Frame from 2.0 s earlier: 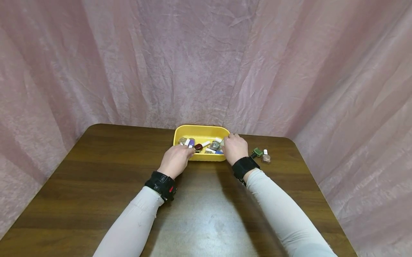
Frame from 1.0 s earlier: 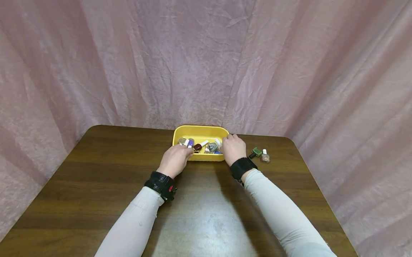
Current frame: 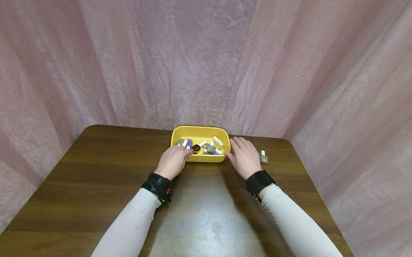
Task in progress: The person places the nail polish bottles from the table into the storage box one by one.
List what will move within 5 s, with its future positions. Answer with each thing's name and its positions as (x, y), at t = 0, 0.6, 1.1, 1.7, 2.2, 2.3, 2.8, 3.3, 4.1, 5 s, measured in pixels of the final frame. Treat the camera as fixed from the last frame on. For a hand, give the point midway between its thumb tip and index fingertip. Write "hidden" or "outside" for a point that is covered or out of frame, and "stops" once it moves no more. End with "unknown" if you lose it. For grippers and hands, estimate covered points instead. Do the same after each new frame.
right hand: (226, 146) (234, 151) (239, 153) (245, 154) (250, 155) (251, 155) (255, 155) (257, 155) stops

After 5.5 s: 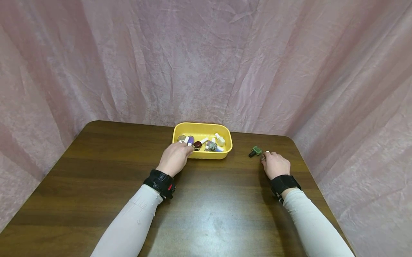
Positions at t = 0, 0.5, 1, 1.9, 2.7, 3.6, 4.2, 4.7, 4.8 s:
pinkish-brown nail polish bottle with white cap: (265, 156) (264, 161) (262, 160) (250, 157) (233, 150) (224, 144) (223, 145) stops
right hand: (261, 158) (261, 161) (257, 161) (246, 158) (231, 151) (222, 147) stops

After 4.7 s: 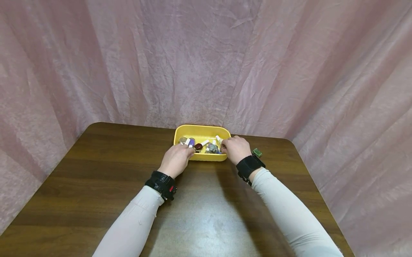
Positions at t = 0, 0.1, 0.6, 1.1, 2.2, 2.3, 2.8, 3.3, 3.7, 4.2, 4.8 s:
right hand: (221, 149) (221, 149) (221, 149) (220, 146) (223, 148) (224, 149) (230, 151) (238, 153) (242, 152) (247, 149) (250, 148)

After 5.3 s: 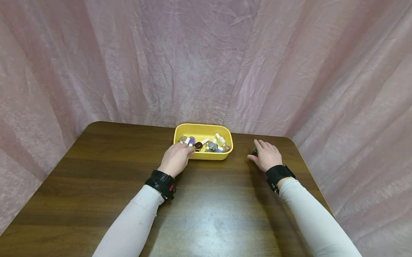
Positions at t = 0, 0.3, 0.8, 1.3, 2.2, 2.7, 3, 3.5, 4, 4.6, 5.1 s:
dark green nail polish bottle with black cap: (255, 151) (255, 151) (254, 152) (253, 152) (251, 152) (251, 153) (249, 154) (245, 154) (239, 154) (228, 150) (216, 146)
right hand: (250, 148) (250, 149) (250, 150) (249, 150) (249, 151) (247, 151) (245, 151) (240, 152) (235, 153) (224, 149) (212, 145)

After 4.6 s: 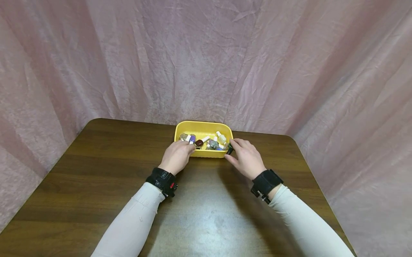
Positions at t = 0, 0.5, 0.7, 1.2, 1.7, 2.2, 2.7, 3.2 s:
dark green nail polish bottle with black cap: (230, 148) (219, 144) (216, 143) (212, 141) (209, 140) stops
right hand: (225, 148) (214, 143) (211, 142) (208, 139) (204, 140) (202, 140) stops

